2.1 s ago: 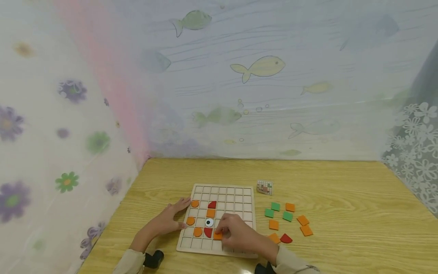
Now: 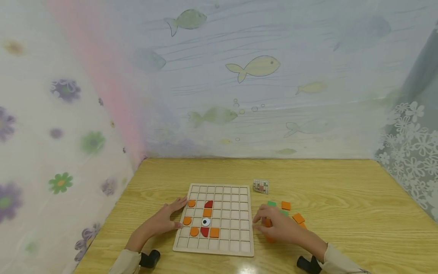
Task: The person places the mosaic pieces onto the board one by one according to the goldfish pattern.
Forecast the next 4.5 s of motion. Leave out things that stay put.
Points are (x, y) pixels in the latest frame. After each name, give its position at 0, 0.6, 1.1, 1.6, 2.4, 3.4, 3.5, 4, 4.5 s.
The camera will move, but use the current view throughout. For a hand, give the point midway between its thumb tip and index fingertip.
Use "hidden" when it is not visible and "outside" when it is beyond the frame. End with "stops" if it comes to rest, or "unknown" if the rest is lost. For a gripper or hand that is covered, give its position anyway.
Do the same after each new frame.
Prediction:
orange square tile: (302, 228) (302, 228) (302, 228) (300, 229) (299, 230) (271, 228) (267, 228) (251, 229) (239, 231)
right hand: (252, 226) (285, 224) (299, 230) (297, 230) (298, 232) (269, 230) (265, 230) (251, 230) (239, 233)

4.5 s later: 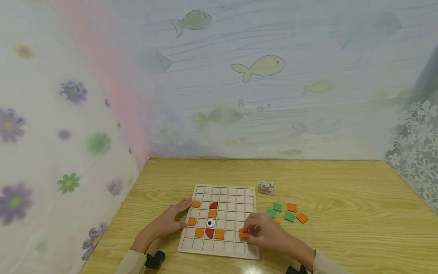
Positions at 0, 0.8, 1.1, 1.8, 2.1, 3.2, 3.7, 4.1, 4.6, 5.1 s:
orange square tile: (244, 233) (232, 235) stops
orange square tile: (302, 218) (302, 218) (302, 218) (302, 218) (302, 218) (302, 217) (305, 216) (307, 216) (294, 214) (275, 216)
right hand: (244, 235) (230, 237) (229, 238) (237, 231) (251, 226) (290, 217) (299, 218) (303, 217) (289, 215) (271, 217)

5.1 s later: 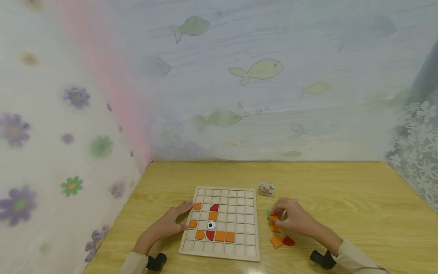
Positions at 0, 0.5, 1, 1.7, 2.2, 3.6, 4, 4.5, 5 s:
orange square tile: (274, 217) (252, 218) (236, 221) (221, 226) stops
right hand: (271, 219) (249, 220) (233, 223) (219, 226) (217, 226) (252, 217) (270, 213) (285, 210) (289, 210)

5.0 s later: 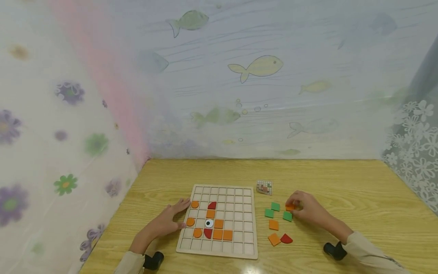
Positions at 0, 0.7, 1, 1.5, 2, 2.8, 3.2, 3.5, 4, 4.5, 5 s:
orange square tile: (290, 207) (288, 207) (280, 208) (267, 212) (255, 217) (233, 222) (229, 224) stops
right hand: (287, 208) (285, 207) (277, 210) (263, 214) (251, 218) (230, 224) (226, 226) (225, 226) (224, 227) (233, 224) (247, 223)

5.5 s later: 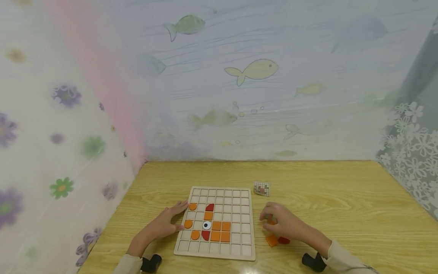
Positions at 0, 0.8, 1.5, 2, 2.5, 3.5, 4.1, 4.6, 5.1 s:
orange square tile: (271, 225) (271, 226) (272, 226) (267, 224) (258, 221) (234, 216) (225, 216) (219, 216) (217, 216)
right hand: (259, 224) (270, 229) (272, 229) (267, 226) (257, 223) (233, 217) (223, 218) (217, 216) (215, 216)

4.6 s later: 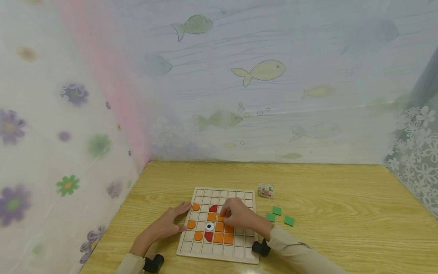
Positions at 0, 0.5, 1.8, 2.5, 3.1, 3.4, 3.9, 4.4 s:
right hand: (220, 218) (218, 218) (248, 228) (265, 241) (271, 247) (272, 248) (274, 246) (270, 241)

